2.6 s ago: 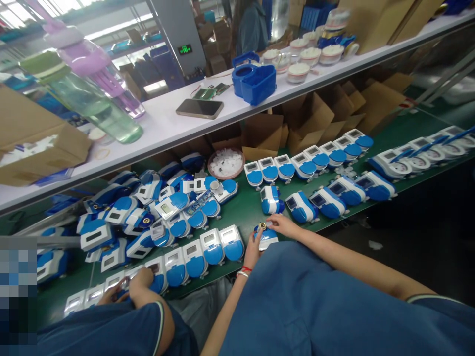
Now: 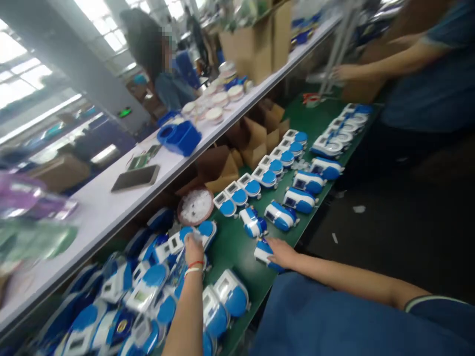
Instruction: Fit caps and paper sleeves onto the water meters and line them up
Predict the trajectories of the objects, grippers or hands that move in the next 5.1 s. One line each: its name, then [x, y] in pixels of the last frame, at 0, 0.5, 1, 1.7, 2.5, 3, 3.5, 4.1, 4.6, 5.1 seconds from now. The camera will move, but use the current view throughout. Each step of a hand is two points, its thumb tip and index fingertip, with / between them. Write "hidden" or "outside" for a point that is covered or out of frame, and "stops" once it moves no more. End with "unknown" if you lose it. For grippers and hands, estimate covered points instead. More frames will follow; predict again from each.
white roll of labels: [194, 236] [276, 235] [421, 232] outside outside [472, 212] [393, 155] [350, 138] [361, 139] [365, 140]
right hand: [270, 259]/[267, 241] [339, 254]/[344, 261] [436, 242]/[420, 233] outside outside [469, 217]/[457, 209] [391, 158]/[387, 155] [351, 138]/[348, 139] [361, 138]/[358, 141] [367, 141]/[367, 143]

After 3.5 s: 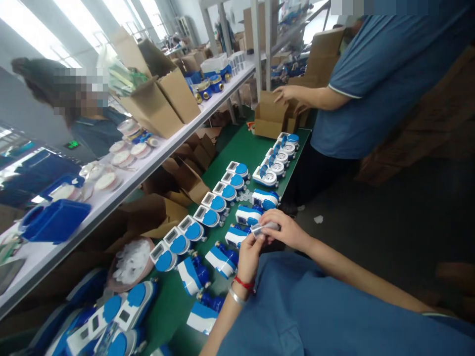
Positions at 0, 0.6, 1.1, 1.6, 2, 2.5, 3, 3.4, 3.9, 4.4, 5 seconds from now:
white roll of labels: [265, 228] [251, 197] [264, 193] [266, 195] [272, 206] [273, 207] [273, 207] [272, 206] [272, 195] [272, 183] [274, 204]
left hand: [264, 236]/[268, 233] [254, 197]/[255, 197] [268, 190]/[266, 192] [271, 191]/[267, 193] [277, 203]/[271, 206] stops
right hand: [264, 231]/[262, 227] [252, 194]/[250, 195] [266, 188]/[264, 192] [269, 193]/[269, 196] [257, 185]/[259, 186] [257, 189]/[258, 191] [258, 190]/[258, 192] [258, 190]/[258, 192] [310, 76]/[297, 91] [267, 158]/[263, 159] [274, 193]/[269, 197]

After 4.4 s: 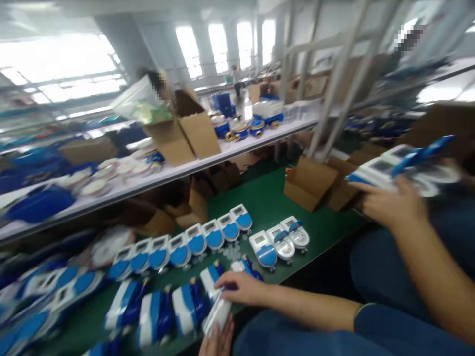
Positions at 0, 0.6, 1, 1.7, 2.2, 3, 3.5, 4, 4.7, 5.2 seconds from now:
white roll of labels: [217, 314] outside outside outside outside outside outside outside outside outside
left hand: [227, 297]/[226, 284] outside/[196, 352] outside/[199, 353] outside/[197, 354] outside outside outside outside outside outside
right hand: [233, 272]/[233, 264] [200, 346]/[196, 338] [200, 347]/[201, 341] [193, 351]/outside [206, 272]/[208, 273] [202, 277]/[204, 275] [204, 276]/[207, 275] [202, 277]/[194, 266] outside outside

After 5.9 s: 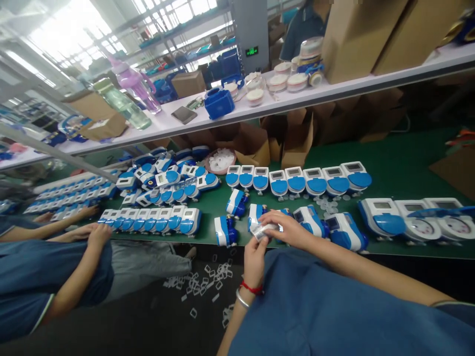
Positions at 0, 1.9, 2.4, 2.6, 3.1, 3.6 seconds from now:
white roll of labels: [262, 229] [258, 240] stops
left hand: [267, 239]/[268, 229] [261, 244]/[258, 240] [262, 243]/[260, 239] stops

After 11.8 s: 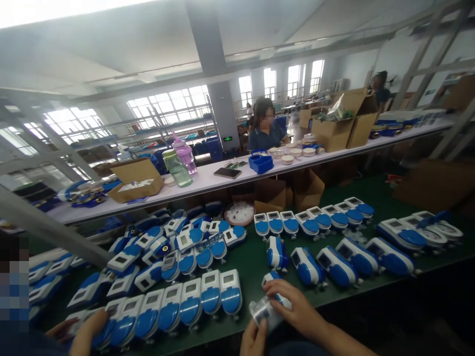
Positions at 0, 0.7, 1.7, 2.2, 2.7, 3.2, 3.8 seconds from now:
white roll of labels: [265, 311] [248, 326] [273, 284] [274, 286] [269, 295] stops
right hand: [273, 304]/[268, 300] [254, 328]/[249, 318] [274, 278]/[269, 279] [274, 260]/[272, 264] [276, 267]/[276, 271] [274, 270]/[274, 273] [275, 271]/[273, 274]

